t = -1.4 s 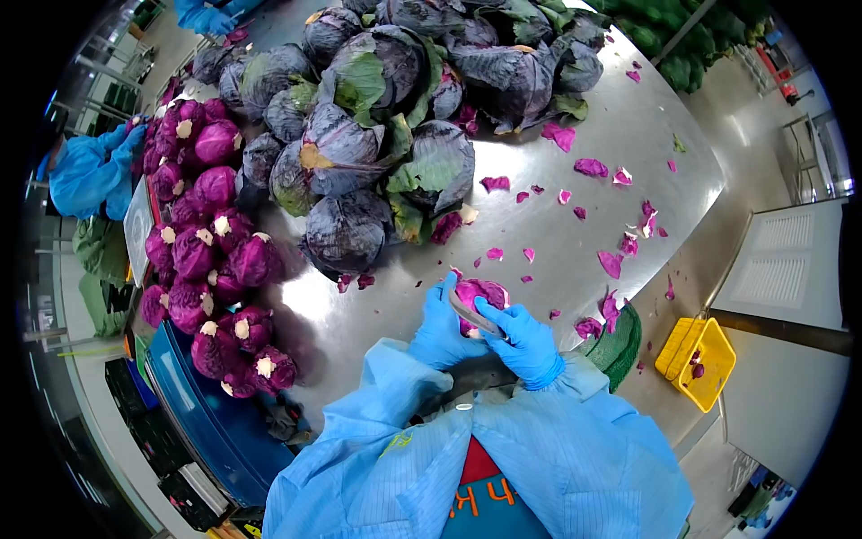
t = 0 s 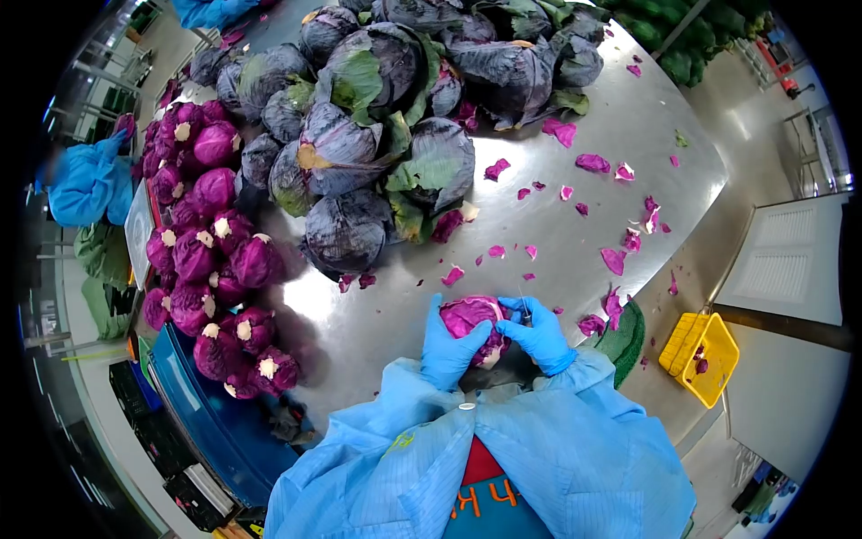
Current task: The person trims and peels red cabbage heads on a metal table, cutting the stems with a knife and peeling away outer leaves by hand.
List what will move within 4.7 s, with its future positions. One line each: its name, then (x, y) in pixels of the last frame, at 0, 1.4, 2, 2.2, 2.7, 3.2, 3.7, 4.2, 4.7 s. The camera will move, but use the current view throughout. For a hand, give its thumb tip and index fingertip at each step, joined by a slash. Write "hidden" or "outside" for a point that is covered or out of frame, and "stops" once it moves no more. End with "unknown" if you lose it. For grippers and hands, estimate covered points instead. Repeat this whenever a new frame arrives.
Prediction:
peeled red cabbage head: (474, 327) (491, 328) (466, 340) (466, 336) (470, 340) (463, 342) (427, 340) (462, 330) (447, 344)
knife with wooden handle: (523, 310) (521, 300) (602, 223) (509, 313) (509, 291) (514, 302) (622, 245) (481, 307) hidden
large purple cabbage leaf: hidden hidden hidden hidden (492, 319) (497, 335) (594, 282) (610, 267) (610, 267)
left hand: (484, 325)/(438, 300) (502, 335)/(464, 299) (456, 353)/(459, 299) (466, 353)/(455, 294) (476, 378)/(444, 287) (463, 373)/(468, 328) (432, 343)/(409, 318) (486, 350)/(441, 305) (458, 375)/(433, 317)
right hand: (498, 324)/(502, 301) (516, 321)/(509, 303) (584, 255)/(603, 222) (491, 343)/(485, 306) (507, 306)/(510, 298) (502, 314)/(506, 308) (606, 272)/(624, 246) (468, 326)/(460, 295) (548, 273)/(558, 253)

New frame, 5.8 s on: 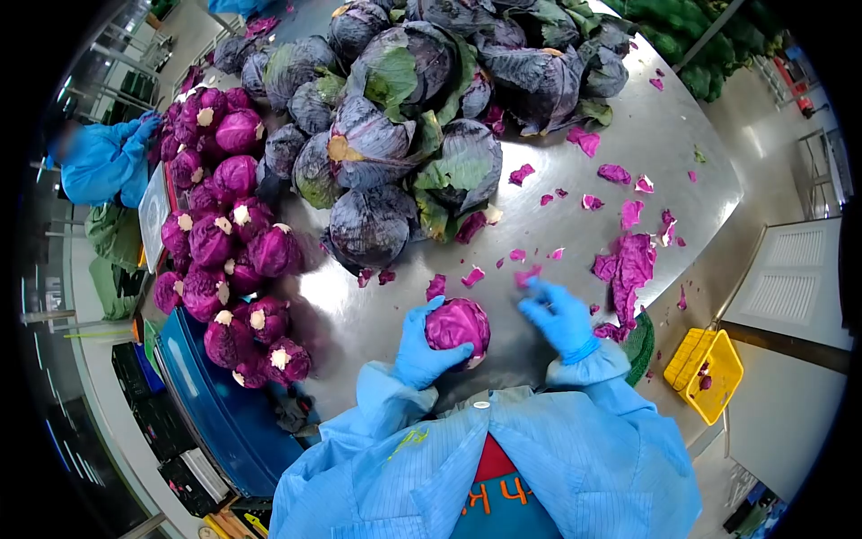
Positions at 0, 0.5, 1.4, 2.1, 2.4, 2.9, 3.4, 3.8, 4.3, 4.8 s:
peeled red cabbage head: (458, 330) (472, 339) (471, 330) (470, 331) (470, 327) (478, 325) (471, 331) (478, 328) (480, 325) (474, 330)
knife with wooden handle: hidden (513, 327) (485, 331) (489, 317) (502, 286) (507, 304) (619, 240) (480, 291) (481, 296) (482, 302)
left hand: (470, 350)/(440, 302) (485, 368)/(452, 302) (490, 354)/(443, 303) (492, 347)/(445, 300) (494, 350)/(442, 304) (494, 342)/(456, 296) (493, 349)/(450, 298) (496, 347)/(456, 290) (494, 343)/(462, 297) (490, 349)/(453, 304)
right hand: (522, 309)/(532, 280) (494, 310)/(494, 286) (497, 344)/(507, 350) (491, 326)/(504, 329) (485, 325)/(501, 304) (492, 309)/(501, 305) (594, 241)/(610, 224) (474, 318)/(473, 305) (494, 301)/(495, 293) (468, 325)/(471, 305)

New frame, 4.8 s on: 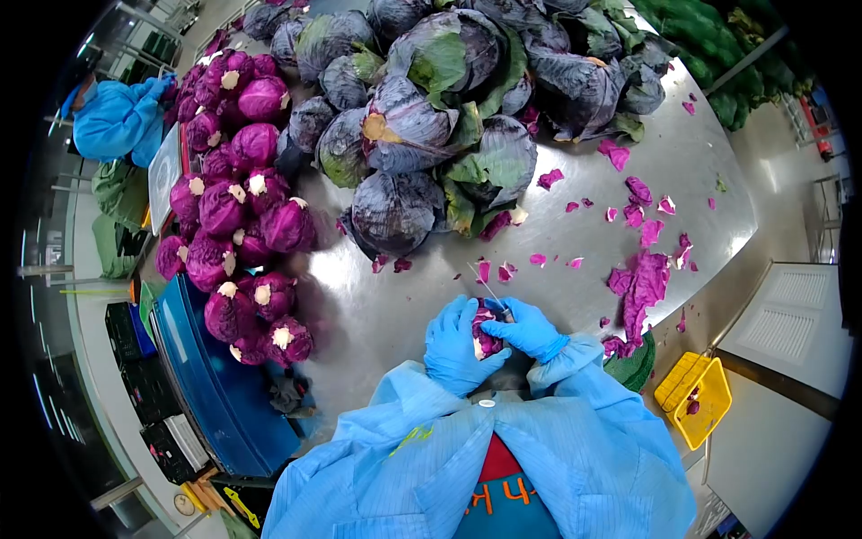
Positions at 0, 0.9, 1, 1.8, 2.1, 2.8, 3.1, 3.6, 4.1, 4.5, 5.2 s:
peeled red cabbage head: (488, 330) (470, 336) (471, 338) (443, 335) (478, 322) (478, 326) (475, 323) (480, 325) (489, 322) (481, 320) (475, 329)
knife with wooden handle: (498, 302) (493, 300) (492, 300) (523, 320) (538, 330) (582, 348) (614, 290) (491, 320) (542, 312) (520, 328) (512, 299)
torn purple cabbage leaf: hidden hidden hidden (598, 259) (626, 232) stops
small purple cabbage leaf: hidden hidden hidden hidden hidden (510, 378) (589, 266) stops
left hand: (503, 351)/(472, 302) (482, 348)/(431, 314) (484, 355)/(441, 316) (431, 358)/(423, 297) (478, 341)/(457, 288) (461, 313)/(474, 302) (452, 304)/(473, 295) (471, 306)/(469, 294) (484, 303)/(474, 294) (473, 296)/(484, 292) (481, 349)/(455, 286)
right hand: (483, 324)/(486, 303) (481, 321)/(480, 315) (484, 325)/(486, 321) (615, 280)/(634, 269) (510, 346)/(511, 298) (533, 388)/(540, 368) (585, 298)/(590, 279) (503, 333)/(504, 318) (517, 317)/(522, 298) (521, 329)/(514, 312) (495, 337)/(489, 296)

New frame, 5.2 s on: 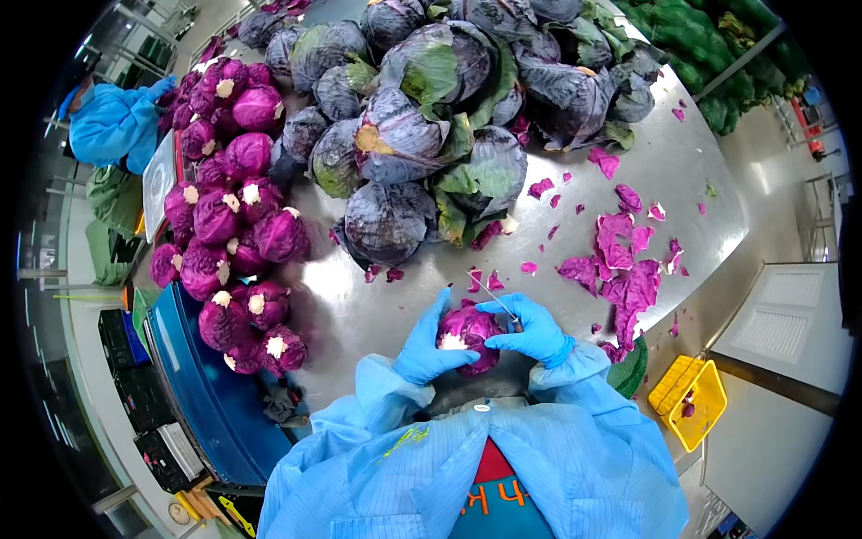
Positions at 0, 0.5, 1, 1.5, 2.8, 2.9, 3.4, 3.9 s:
peeled red cabbage head: (467, 337) (469, 336) (479, 343) (480, 343) (394, 327) (402, 324) (451, 331) (458, 328)
knife with wooden handle: (504, 307) (474, 325) (498, 271) (512, 345) (530, 285) (497, 322) (475, 334) (470, 340)
left hand: (474, 357)/(447, 295) (470, 343)/(455, 301) (483, 371)/(476, 307) (488, 373)/(474, 308) (352, 327)/(391, 303) (373, 330)/(399, 307) (468, 355)/(426, 300) (473, 354)/(429, 301)
right hand: (487, 344)/(480, 305) (484, 323)/(475, 302) (493, 292)/(495, 278) (509, 361)/(502, 339) (511, 299)/(507, 281) (487, 318)/(481, 298) (486, 348)/(501, 345) (481, 355)/(498, 352)

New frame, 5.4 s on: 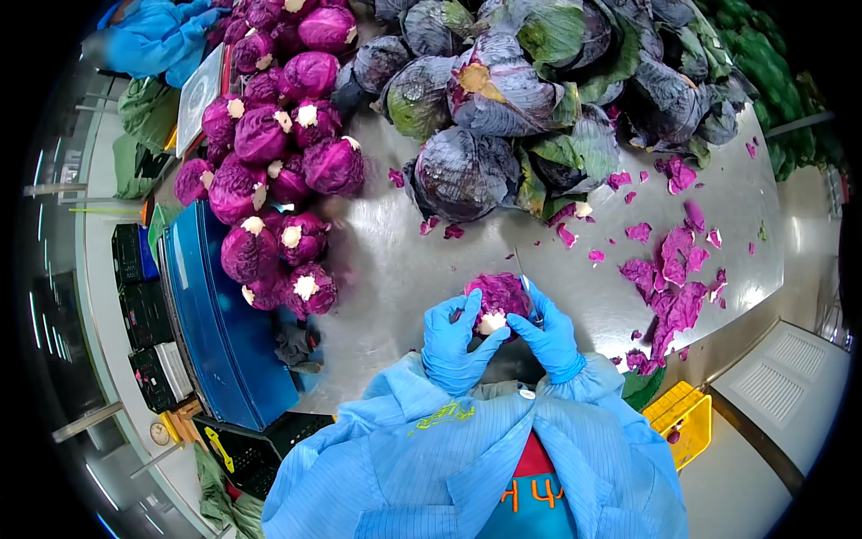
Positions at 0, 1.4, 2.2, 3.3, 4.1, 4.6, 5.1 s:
peeled red cabbage head: (496, 305) (487, 315) (485, 318) (482, 311) (463, 295) (468, 310) (542, 317)
knife with wooden handle: (525, 286) (513, 301) (514, 305) (524, 295) (654, 336) (573, 318) (578, 326)
large purple cabbage leaf: (676, 313) (676, 313) (676, 313) (676, 313) (681, 363) hidden hidden
left hand: (500, 335)/(480, 291) (480, 328)/(463, 321) (461, 332)/(458, 331) (449, 328)/(421, 303) (427, 295)/(469, 278) (430, 314)/(493, 283) (545, 350)/(521, 275)
right hand: (509, 320)/(526, 281) (488, 341)/(522, 290) (485, 341)/(516, 292) (491, 328)/(519, 288) (662, 312)/(675, 297) (576, 318)/(548, 326) (579, 337)/(579, 345)

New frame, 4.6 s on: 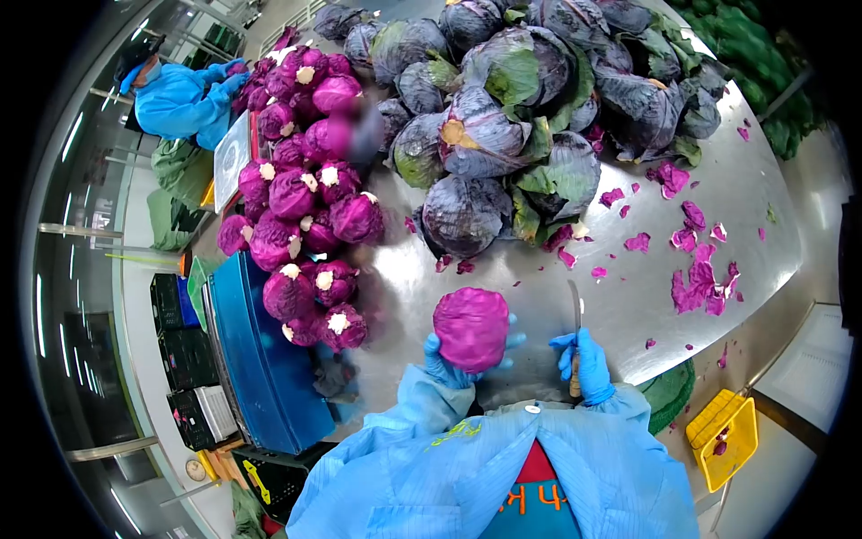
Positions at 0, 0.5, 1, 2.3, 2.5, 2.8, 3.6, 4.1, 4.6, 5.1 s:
peeled red cabbage head: (471, 329) (547, 333) (560, 325) (553, 325) (555, 323) (557, 322) (562, 324) (566, 322) (569, 333) (532, 335)
knife with wooden handle: (578, 331) (582, 338) (567, 346) (560, 329) (560, 324) (561, 318) (597, 309) (565, 302) (569, 306) hidden
left hand: (437, 333)/(495, 305) (552, 363)/(523, 297) (571, 349)/(532, 289) (560, 353)/(534, 290) (565, 352)/(534, 289) (565, 349)/(540, 293) (566, 353)/(537, 289) (577, 336)/(564, 292) (573, 343)/(566, 305) (541, 359)/(526, 306)
right hand: (579, 331)/(556, 343) (583, 348)/(586, 357) (576, 364)/(592, 366) (570, 343)/(577, 353) (571, 337)/(576, 349) (570, 331)/(578, 348) (576, 332)/(585, 320) (569, 332)/(578, 323) (565, 336)/(579, 329) (658, 295)/(661, 290)

